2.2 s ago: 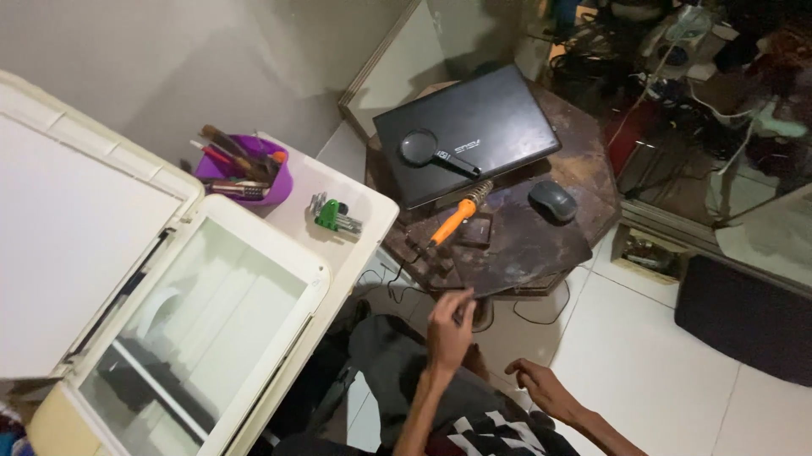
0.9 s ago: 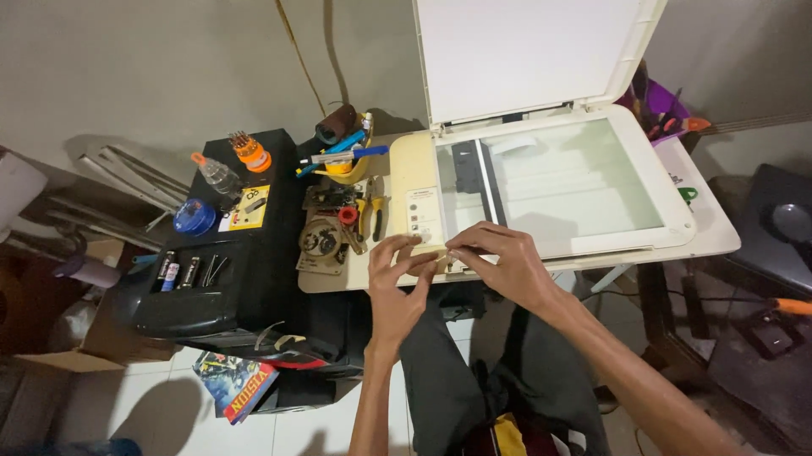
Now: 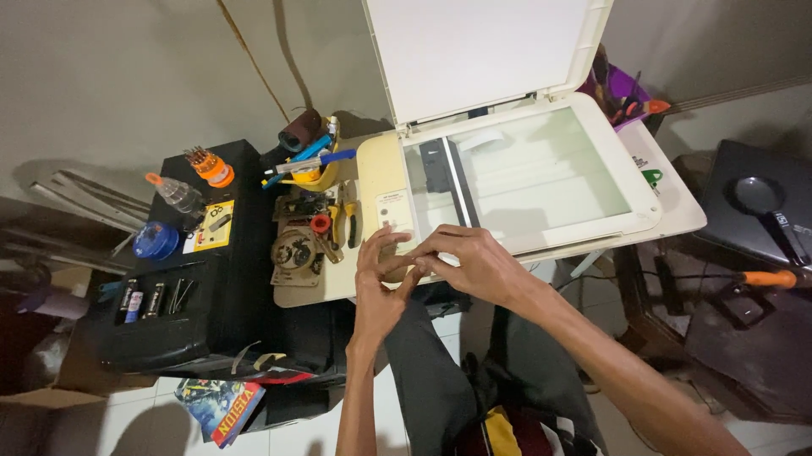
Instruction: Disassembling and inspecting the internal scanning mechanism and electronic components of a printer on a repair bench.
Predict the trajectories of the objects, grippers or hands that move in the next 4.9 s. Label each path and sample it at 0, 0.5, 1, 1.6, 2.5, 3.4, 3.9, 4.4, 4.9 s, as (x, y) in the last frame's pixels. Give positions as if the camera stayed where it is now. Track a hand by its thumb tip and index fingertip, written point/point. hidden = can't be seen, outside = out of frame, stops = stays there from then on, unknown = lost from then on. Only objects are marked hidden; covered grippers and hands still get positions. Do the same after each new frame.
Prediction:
right hand: (418, 258)/(415, 259) (421, 264)/(407, 256) (422, 256)/(415, 250) (427, 257)/(420, 251) (431, 257)/(424, 255) (430, 260)/(422, 250) (411, 260)/(435, 265) (407, 256)/(434, 276) (473, 228)/(455, 275)

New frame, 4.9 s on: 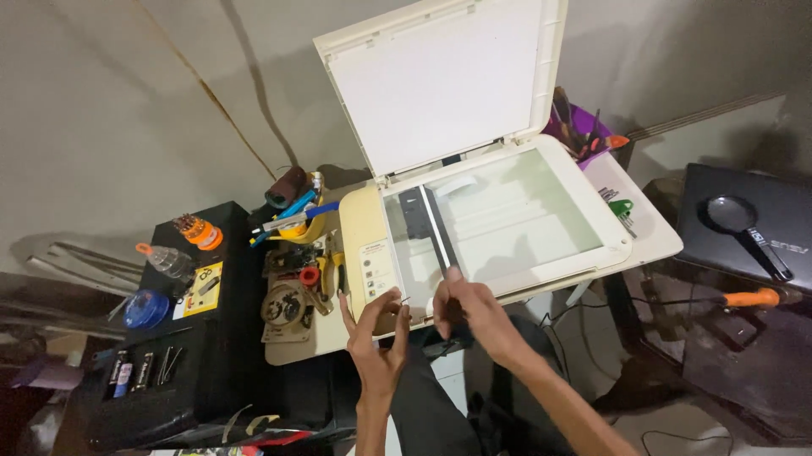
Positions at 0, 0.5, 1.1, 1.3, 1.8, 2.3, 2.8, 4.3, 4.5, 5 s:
small metal screw: (406, 299) (407, 301) hidden hidden hidden (408, 316) (404, 315) hidden hidden hidden
left hand: (407, 310)/(399, 294) (419, 310)/(417, 307) (414, 298)/(407, 309) (408, 297)/(409, 310) (402, 293)/(404, 293) (406, 308)/(408, 302) (394, 312)/(408, 299) (396, 307)/(383, 317) (404, 310)/(388, 336) (406, 300)/(402, 310)
right hand: (449, 272)/(438, 320) (462, 371)/(453, 373) (486, 251)/(491, 267) (475, 248)/(479, 258) (482, 245)/(482, 255) (481, 251)/(482, 261) (479, 249)/(481, 261) (479, 244)/(477, 255) (479, 245)/(476, 256) (473, 254)/(478, 263)

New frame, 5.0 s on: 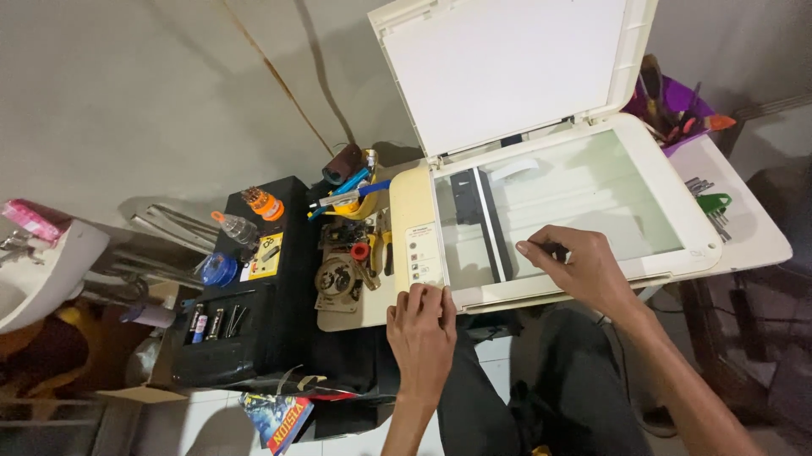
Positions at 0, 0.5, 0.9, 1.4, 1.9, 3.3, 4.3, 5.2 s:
left hand: (446, 290)/(442, 299) (436, 311)/(446, 280) (439, 310)/(448, 307) (440, 308)/(443, 311) (443, 301)/(441, 288) (455, 302)/(458, 290) (443, 292)/(430, 267) (448, 293)/(447, 291)
right hand: (522, 249)/(527, 259) (460, 307)/(451, 297) (431, 313)/(434, 304) (426, 309)/(449, 311) (508, 252)/(512, 258) (511, 252)/(516, 267) stops

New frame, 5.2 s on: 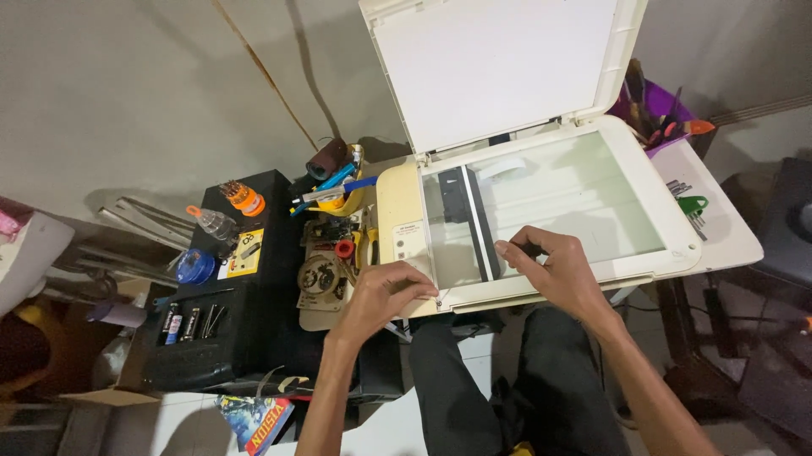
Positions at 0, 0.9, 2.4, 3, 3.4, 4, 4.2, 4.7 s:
left hand: (439, 290)/(438, 287) (432, 294)/(426, 300) (433, 288)/(430, 279) (429, 299)/(433, 288) (438, 296)/(433, 300) (435, 305)/(441, 295) (443, 299)/(443, 292) (435, 308)/(446, 293)

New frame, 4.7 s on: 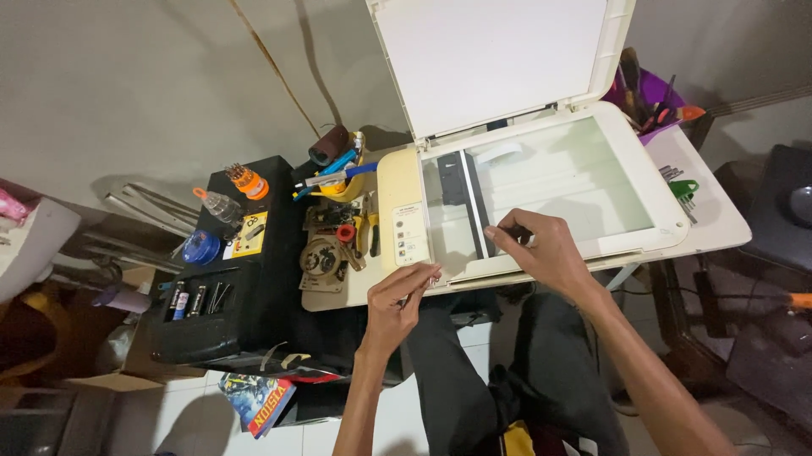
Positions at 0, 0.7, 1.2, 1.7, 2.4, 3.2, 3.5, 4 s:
left hand: (431, 282)/(441, 266) (429, 270)/(436, 262) (428, 279)/(433, 264) (428, 270)/(427, 275) (431, 268)/(436, 259) (424, 258)/(426, 269) (427, 259)/(413, 246) (426, 257)/(421, 255)
right hand: (490, 232)/(495, 242) (438, 286)/(446, 269) (428, 276)/(433, 266) (455, 260)/(459, 255) (500, 229)/(497, 233) (502, 231)/(500, 234) (496, 237)/(496, 235) (446, 280)/(445, 276)

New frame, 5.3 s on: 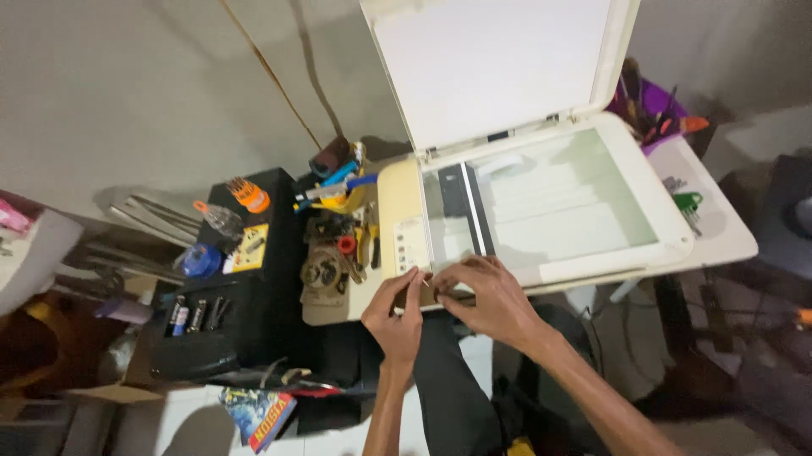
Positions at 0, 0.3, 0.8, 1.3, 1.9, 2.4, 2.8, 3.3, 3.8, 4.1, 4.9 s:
small metal screw: hidden (414, 278) (398, 258) hidden hidden (407, 163) (414, 152) (412, 154) (414, 154) stops
left hand: (418, 274)/(418, 266) (407, 278)/(407, 267) (385, 254)/(388, 249) (396, 196)/(391, 181) (401, 169)/(402, 167) (405, 157)/(400, 149) (411, 152)/(409, 148) (406, 155)/(409, 148) (412, 155)/(412, 151) stops
right hand: (438, 301)/(432, 283) (434, 299)/(428, 291) (469, 322)/(462, 308) (755, 412)/(754, 396) outside (629, 247)/(634, 237) (603, 162)/(602, 159) (602, 170)/(598, 168) (603, 172)/(599, 170) (603, 176)/(598, 174) (601, 181)/(596, 179)

